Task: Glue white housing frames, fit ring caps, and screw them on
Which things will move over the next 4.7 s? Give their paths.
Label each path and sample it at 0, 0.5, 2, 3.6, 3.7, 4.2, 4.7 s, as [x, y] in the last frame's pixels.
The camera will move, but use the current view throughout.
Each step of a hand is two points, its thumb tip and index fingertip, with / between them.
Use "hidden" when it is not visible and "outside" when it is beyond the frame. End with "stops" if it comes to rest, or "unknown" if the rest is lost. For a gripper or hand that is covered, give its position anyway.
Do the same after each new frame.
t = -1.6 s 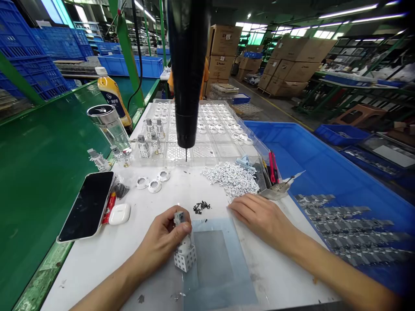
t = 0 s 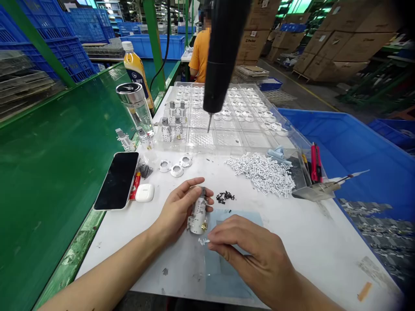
white perforated housing frame: [198, 213] [200, 218] [240, 255] [234, 238] [234, 238] [233, 235] [233, 235]
white glue squeeze bottle: [334, 186] [334, 186] [334, 186] [305, 244] [296, 246] [279, 238] [277, 240]
left hand: [202, 186]/[205, 180] [211, 196]/[212, 187] [233, 256]/[252, 233] [245, 253]/[233, 234] [246, 254]/[233, 236] [243, 248]/[232, 233] [243, 249]/[233, 232]
right hand: [215, 244]/[211, 242] [217, 246]/[208, 246] [243, 228]/[228, 217] [312, 248]/[276, 231] [305, 250]/[272, 232] [287, 244]/[263, 229] [282, 244]/[260, 229]

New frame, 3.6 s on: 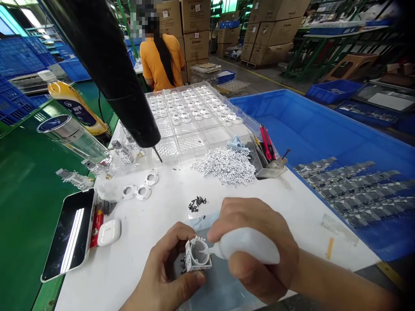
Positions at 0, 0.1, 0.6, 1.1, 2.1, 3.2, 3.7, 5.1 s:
white glue squeeze bottle: [246, 246] [242, 249] [233, 241] [233, 242] [234, 240] [249, 225] [248, 226] [332, 146]
right hand: [225, 270]/[212, 248] [224, 271]/[211, 248] [218, 263]/[209, 243] [216, 263]/[207, 243] [222, 259]/[215, 251] [240, 235]/[223, 229] [238, 235]/[220, 227] [330, 144]/[333, 136]

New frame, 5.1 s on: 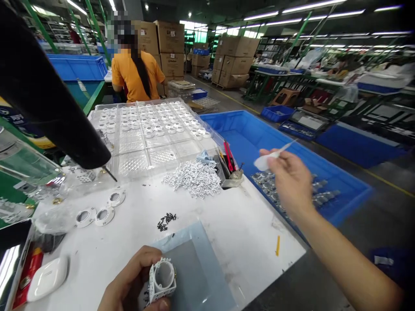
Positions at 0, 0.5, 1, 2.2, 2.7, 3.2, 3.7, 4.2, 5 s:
white glue squeeze bottle: [267, 161] [241, 164] stops
thin metal pick: [240, 168] [250, 164] [264, 159] [196, 245] [254, 159] [259, 159] [180, 250] [182, 250] [267, 160]
right hand: [267, 159]/[269, 152] [252, 165]/[251, 154] [270, 155]/[265, 153] [219, 227]/[211, 228] [256, 154]/[255, 157] [266, 154]/[264, 156] [190, 241]/[186, 244] [196, 243]/[191, 248] [275, 156]/[271, 158]

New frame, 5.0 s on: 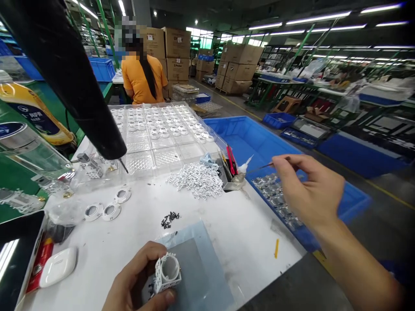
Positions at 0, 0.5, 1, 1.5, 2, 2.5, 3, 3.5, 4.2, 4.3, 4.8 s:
white perforated housing frame: [165, 273] [165, 274] [168, 275] [166, 279] [162, 277] [156, 268] [157, 282] [155, 287] [139, 277] [126, 277] [133, 263]
thin metal pick: [268, 165] [253, 170] [242, 174] stops
white ring cap: [93, 212] [93, 212] [91, 211] [135, 219] [206, 255] [200, 254] [177, 265] [175, 272] [152, 258] [140, 259] [138, 255]
right hand: [276, 161]/[272, 163] [223, 178]/[223, 173] [85, 221]/[92, 209] [136, 225]/[130, 212] [219, 265]/[199, 261] [205, 269]/[189, 247] [187, 268]/[163, 247] [191, 277]/[158, 263] [187, 233]/[170, 220] [179, 237]/[166, 220] [194, 236]/[179, 219]

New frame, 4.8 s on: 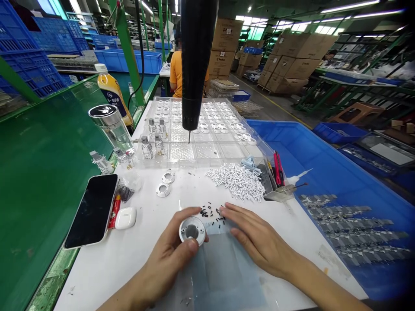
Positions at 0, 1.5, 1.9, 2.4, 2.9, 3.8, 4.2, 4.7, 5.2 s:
white perforated housing frame: [191, 236] [194, 250] [196, 250] [195, 253] [193, 249] [189, 260] [187, 256] [191, 247] [192, 249]
white ring cap: [192, 232] [198, 247] [199, 248] [199, 251] [197, 245] [191, 259] [187, 255] [195, 245] [195, 247]
black electric screwdriver: [196, 59] [292, 165] [286, 143] [265, 129] [335, 111] [306, 176] [298, 187] [296, 197] [294, 208]
left hand: [195, 237]/[198, 213] [206, 264]/[209, 231] [205, 263]/[209, 232] [207, 264]/[212, 227] [206, 266]/[207, 233] [208, 250]/[199, 247] [204, 247]/[199, 243] [215, 265]/[204, 231] [209, 258]/[202, 244]

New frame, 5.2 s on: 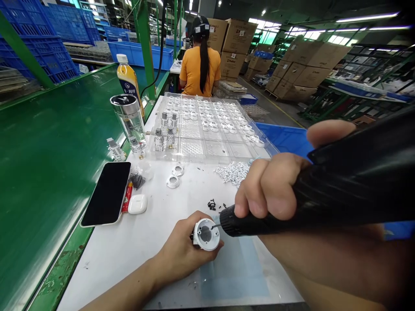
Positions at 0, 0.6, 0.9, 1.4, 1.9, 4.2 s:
white perforated housing frame: [204, 236] [203, 235] [203, 237] [202, 236] [201, 225] [194, 230]
white ring cap: [207, 234] [207, 234] [206, 235] [206, 235] [204, 220] [194, 228]
black electric screwdriver: [334, 186] [320, 186] [304, 186] [280, 193] [341, 161] [324, 182]
left hand: [221, 245]/[214, 232] [219, 244]/[213, 230] [213, 250]/[210, 235] [214, 251]/[207, 236] [211, 236]/[211, 222] [217, 237]/[200, 221]

